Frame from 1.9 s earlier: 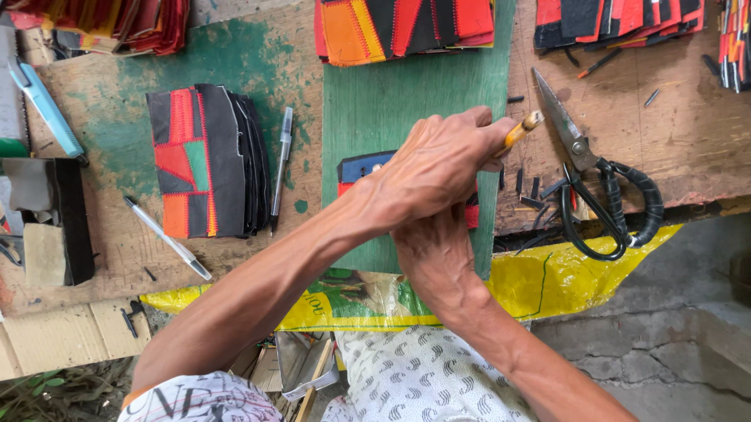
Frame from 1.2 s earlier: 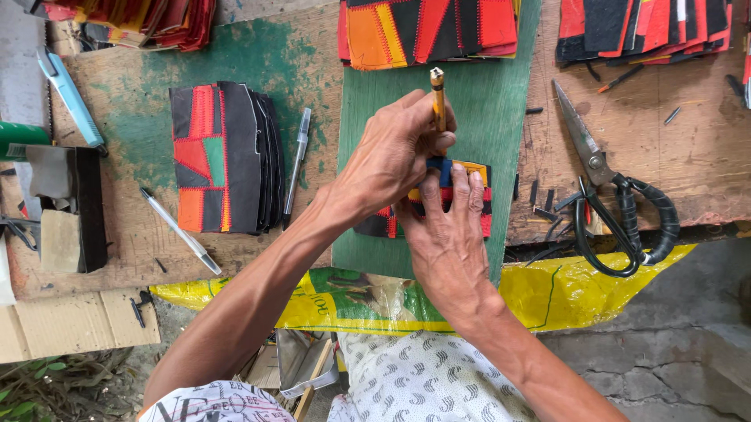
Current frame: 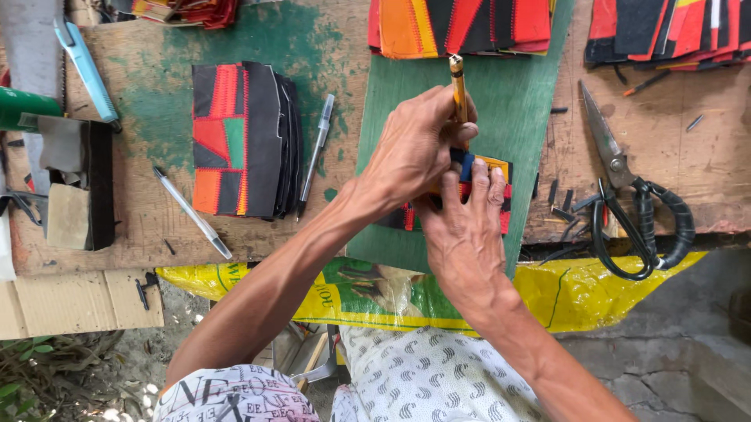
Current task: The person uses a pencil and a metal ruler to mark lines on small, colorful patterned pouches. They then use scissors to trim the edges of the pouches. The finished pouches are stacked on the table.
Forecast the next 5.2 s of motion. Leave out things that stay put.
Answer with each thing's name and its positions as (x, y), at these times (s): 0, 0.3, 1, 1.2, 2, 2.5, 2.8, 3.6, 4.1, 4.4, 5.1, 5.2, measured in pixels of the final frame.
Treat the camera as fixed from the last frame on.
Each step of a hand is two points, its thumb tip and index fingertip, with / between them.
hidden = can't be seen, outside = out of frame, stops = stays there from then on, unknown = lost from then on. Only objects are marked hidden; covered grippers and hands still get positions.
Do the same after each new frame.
yellow pencil: (460, 96) (459, 112) (360, 155) (362, 152) (385, 159) (445, 100) (499, 121) (352, 126) (343, 155) (355, 157) (451, 150) (454, 155)
blue ruler with yellow end: (462, 165) (460, 166) (435, 168) (438, 167) (442, 164) (455, 163) (441, 162) (518, 154) (511, 157) (513, 155) (526, 148) (526, 153)
left hand: (467, 130)/(464, 118) (456, 138)/(455, 126) (372, 161)/(369, 150) (373, 165)/(368, 154) (399, 170)/(392, 163) (456, 140)/(456, 129) (497, 155)/(503, 141) (390, 139)/(388, 128) (377, 154)/(373, 151) (387, 158)/(379, 154) (477, 162)/(480, 154) (477, 161)/(477, 154)
right hand: (436, 221)/(420, 189) (438, 218)/(418, 182) (442, 215)/(405, 165) (442, 214)/(408, 164) (441, 212)/(410, 162) (427, 209)/(421, 171) (416, 218)/(420, 182) (530, 180)/(520, 150) (510, 184)/(522, 153) (510, 183)/(524, 153) (510, 183)/(519, 157) (509, 184)/(518, 157)

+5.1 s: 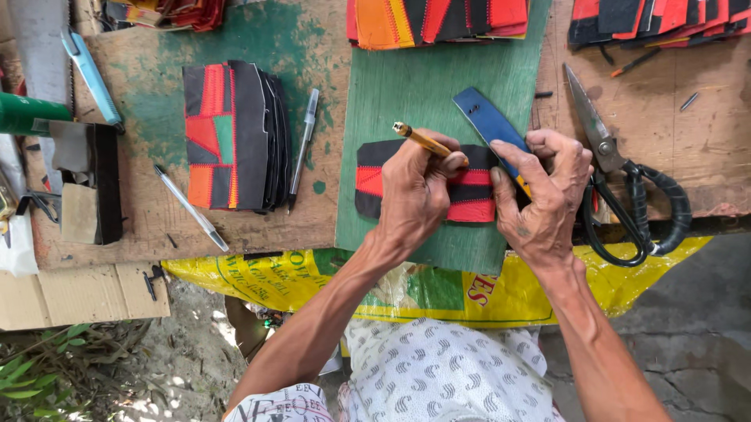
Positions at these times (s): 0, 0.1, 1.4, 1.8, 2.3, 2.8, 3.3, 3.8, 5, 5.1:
yellow pencil: (429, 143) (432, 148) (266, 124) (138, 187) (136, 154) (133, 125) (198, 105) (190, 118) (369, 171) (424, 180)
blue ruler with yellow end: (498, 137) (497, 142) (500, 138) (470, 207) (470, 207) (470, 207) (470, 207) (512, 176) (451, 194) (427, 207)
patchwork pouch with yellow and green bars: (427, 183) (427, 183) (427, 183) (407, 208) (421, 39) (414, 30) (408, 55) stops
patchwork pouch with green patch and orange corner: (224, 137) (224, 137) (224, 137) (224, 137) (224, 137) (224, 137) (229, 173) (209, 168) (388, 225) (388, 225)
left hand: (456, 154)/(457, 146) (455, 153)/(454, 146) (335, 135)/(327, 118) (167, 194)/(164, 184) (168, 171)/(143, 147) (169, 140)/(126, 104) (210, 151)/(175, 90) (174, 125)/(149, 107) (358, 187)/(362, 155) (384, 183)/(384, 167)
right hand: (493, 175)/(499, 147) (493, 175)/(498, 147) (497, 173)/(501, 142) (465, 189)/(479, 157) (434, 121)/outside (396, 96)/outside (375, 108)/outside (520, 191)/(546, 151) (502, 198)/(508, 177) (485, 194)/(493, 168)

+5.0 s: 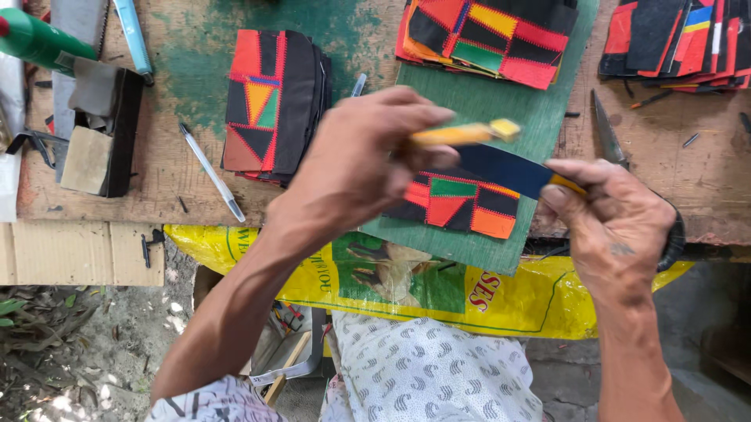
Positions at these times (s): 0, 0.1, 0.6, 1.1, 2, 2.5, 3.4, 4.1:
yellow pencil: (452, 135) (489, 157) (440, 133) (440, 128) (445, 128) (445, 129) (438, 136) (439, 138)
blue ruler with yellow end: (514, 172) (504, 175) (460, 166) (464, 168) (466, 169) (465, 169) (458, 170) (457, 174)
left hand: (437, 149)/(447, 119) (448, 156)/(450, 141) (429, 158)/(430, 147) (429, 161)/(429, 148) (431, 160)/(429, 148) (431, 160)/(428, 149) (403, 159)/(412, 146) (405, 158)/(414, 149)
right hand: (549, 188)/(558, 169) (539, 180)/(550, 157) (466, 248)/(460, 218) (463, 248)/(458, 216) (466, 250)/(458, 216) (465, 250)/(461, 214) (467, 251)/(472, 190) (466, 250)/(471, 192)

